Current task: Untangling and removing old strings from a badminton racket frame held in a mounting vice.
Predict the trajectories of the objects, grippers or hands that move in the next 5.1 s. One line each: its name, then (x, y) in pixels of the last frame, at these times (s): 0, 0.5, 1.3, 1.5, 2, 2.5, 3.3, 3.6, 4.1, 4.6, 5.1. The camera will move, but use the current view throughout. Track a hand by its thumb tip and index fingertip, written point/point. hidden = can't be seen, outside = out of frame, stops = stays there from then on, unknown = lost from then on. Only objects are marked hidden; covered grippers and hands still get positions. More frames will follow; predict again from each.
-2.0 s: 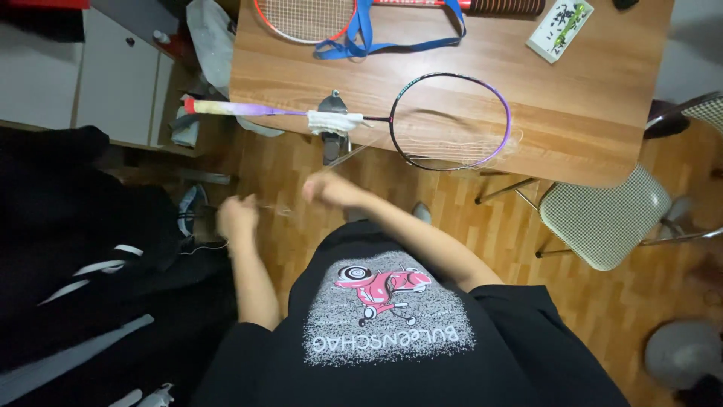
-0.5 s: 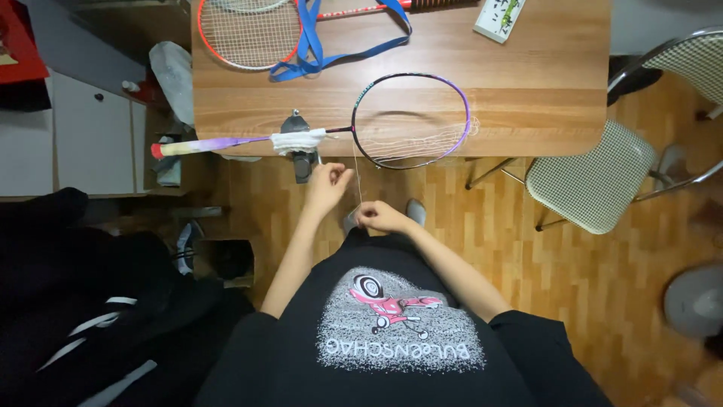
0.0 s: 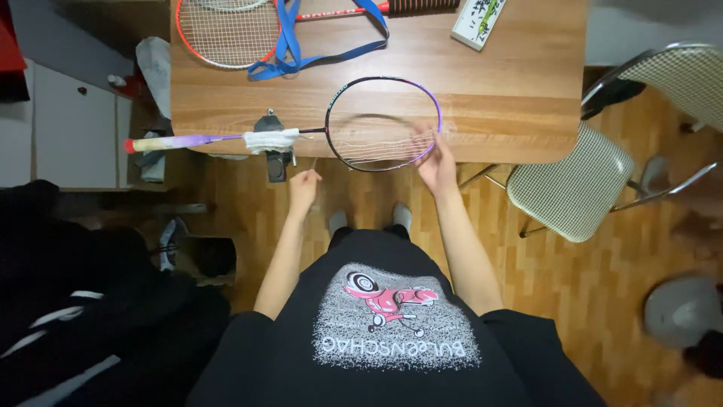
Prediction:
white racket string: (384, 151) (370, 154) (371, 151) (368, 150) (362, 148) (365, 149) (362, 147) stops
left hand: (315, 171)/(322, 180) (275, 169)/(282, 175) (276, 170)/(281, 176) (273, 171)/(279, 177) (270, 168)/(274, 174) (263, 162)/(269, 170) (264, 171)/(267, 177) (259, 167)/(265, 174) (263, 170)/(269, 178) (261, 167)/(265, 178) (262, 172)/(267, 186)
right hand: (436, 136)/(424, 125) (651, 221)/(648, 215) (418, 124)/(419, 109) (436, 156)/(436, 164) (499, 222)/(494, 223) (573, 223)/(566, 223) (451, 132)/(448, 131) (562, 187)/(560, 190) (413, 128)/(409, 125) (463, 150)/(456, 153) (462, 132)/(458, 138)

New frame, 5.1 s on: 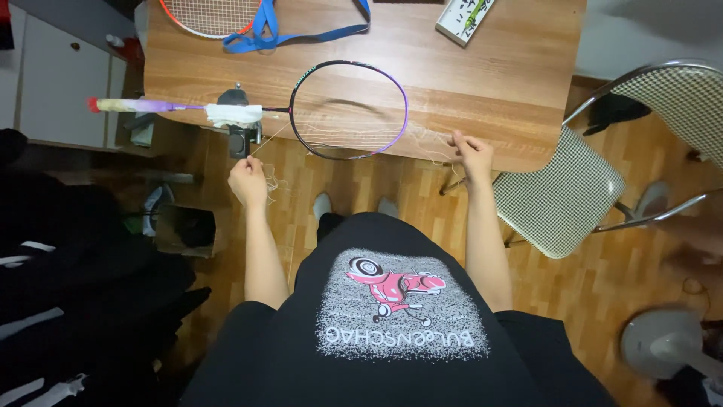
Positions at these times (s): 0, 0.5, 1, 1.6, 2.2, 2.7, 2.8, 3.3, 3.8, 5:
white racket string: (350, 138) (350, 138) (351, 139) (356, 140) (409, 150) (414, 153) (415, 155) (401, 157) stops
left hand: (251, 155)/(255, 170) (251, 156)/(256, 165) (250, 154)/(254, 165) (307, 149)/(305, 143) (436, 182)/(440, 175) (411, 160)/(414, 162) (410, 160)/(414, 161) (392, 152)/(394, 157) (393, 149)/(394, 159) (394, 152)/(400, 154)
right hand: (454, 134)/(450, 140) (424, 112)/(418, 106) (412, 132)/(414, 133) (424, 126)/(423, 127) (439, 149)/(437, 138) (431, 169)/(429, 166) (427, 164)/(432, 148) (421, 170)/(427, 168) (408, 163)/(419, 137) (423, 149)/(412, 144)

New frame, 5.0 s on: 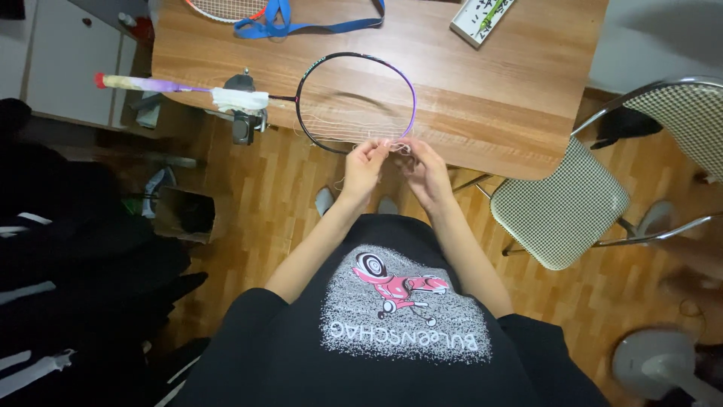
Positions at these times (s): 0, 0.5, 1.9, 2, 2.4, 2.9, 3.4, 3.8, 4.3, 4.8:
white racket string: (395, 147) (390, 146) (418, 160) (422, 163) (433, 171) (418, 167) (362, 130) (361, 133) (370, 142) (370, 136)
left hand: (388, 146)/(394, 148) (352, 148)/(356, 149) (417, 157)/(417, 142) (431, 168)/(431, 162) (426, 167)/(422, 166) (414, 172)/(412, 170) (314, 129)/(300, 118) (294, 154)/(304, 159) (253, 233)/(254, 229) (288, 145)/(300, 143)
right hand: (417, 145)/(407, 140) (430, 144)/(421, 142) (442, 156)/(435, 157) (442, 160)/(436, 159) (455, 176)/(446, 164) (493, 164)/(477, 152) (487, 195)/(500, 194) (387, 177)/(387, 170) (298, 152)/(298, 164) (392, 280)/(395, 277)

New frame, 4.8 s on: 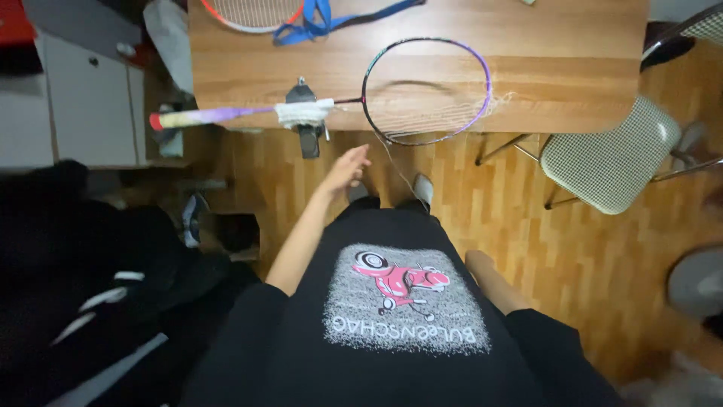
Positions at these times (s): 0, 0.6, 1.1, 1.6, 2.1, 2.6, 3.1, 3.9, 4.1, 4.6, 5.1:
white racket string: (429, 123) (435, 105) (440, 112) (449, 105) (451, 106) (436, 107) (434, 102) stops
left hand: (362, 152)/(369, 146) (347, 194)/(347, 199) (384, 125)/(387, 124) (364, 122)/(366, 135) (355, 167)/(355, 174) (268, 242)/(274, 253) (376, 124)/(380, 132) (308, 203)/(305, 205) (268, 230)/(267, 232) (243, 212)/(249, 220) (368, 110)/(360, 100)
right hand: (468, 262)/(468, 258) (375, 134)/(366, 145) (459, 218)/(463, 221) (554, 74)/(542, 66) (635, 129)/(632, 115) (363, 118)/(357, 125) (439, 190)/(436, 194) (617, 132)/(611, 118) unknown

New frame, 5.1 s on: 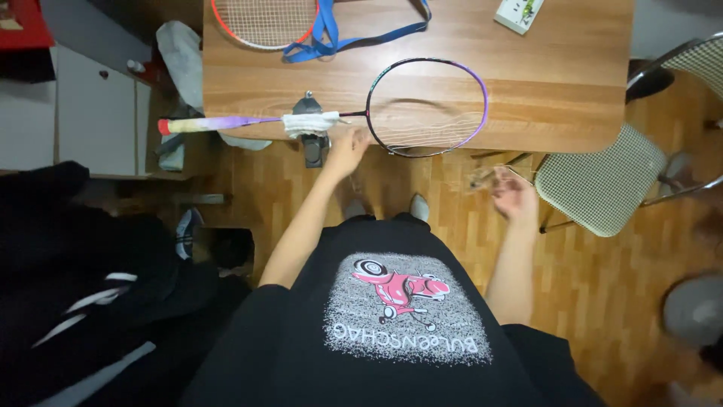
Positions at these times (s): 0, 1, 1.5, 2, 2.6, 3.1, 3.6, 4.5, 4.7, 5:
white racket string: (429, 135) (431, 132) (432, 131) (431, 130) (424, 134) (429, 127) (432, 123) (422, 129) (419, 130) (414, 132)
left hand: (368, 144)/(360, 133) (288, 256)/(292, 255) (379, 146)/(382, 147) (353, 139)/(350, 148) (336, 124)/(329, 130) (353, 142)/(355, 153) (338, 172)/(339, 182) (329, 163)/(326, 171) (333, 171)/(329, 178) (331, 175)/(328, 181)
right hand: (511, 174)/(503, 169) (365, 144)/(355, 142) (406, 215)/(404, 215) (571, 144)/(571, 132) (716, 249)/(712, 238) (478, 181)/(475, 181) (508, 101)/(491, 107) (516, 204)/(521, 189) (492, 108)/(484, 99) (464, 183)/(460, 187)

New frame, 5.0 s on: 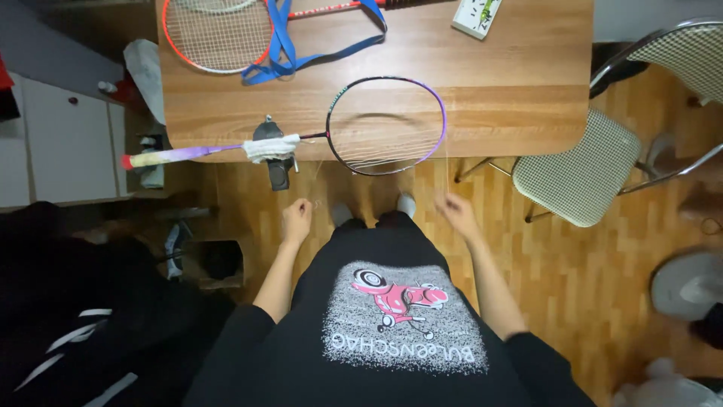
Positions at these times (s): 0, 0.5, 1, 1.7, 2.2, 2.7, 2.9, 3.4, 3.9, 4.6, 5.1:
white racket string: (391, 153) (382, 154) (390, 155) (363, 173) (363, 169) (358, 166) (369, 158) (376, 154) (376, 154) (384, 155) (379, 157)
left hand: (310, 202)/(307, 207) (303, 202)/(304, 208) (283, 224)/(288, 227) (241, 254)/(242, 230) (245, 237)/(251, 234) (80, 265)/(79, 277) (103, 253)/(105, 255) (116, 241)/(120, 246) (156, 230)/(152, 227) (366, 205)/(358, 178) (383, 205)/(396, 211)
right hand: (444, 201)/(441, 204) (463, 258)/(465, 254) (334, 194)/(331, 179) (275, 193)/(268, 196) (258, 276)/(254, 277) (457, 136)/(434, 130) (445, 134)/(433, 133) (476, 180)/(478, 170) (462, 162)/(464, 152) (375, 224)/(372, 223) (379, 221)/(385, 235)

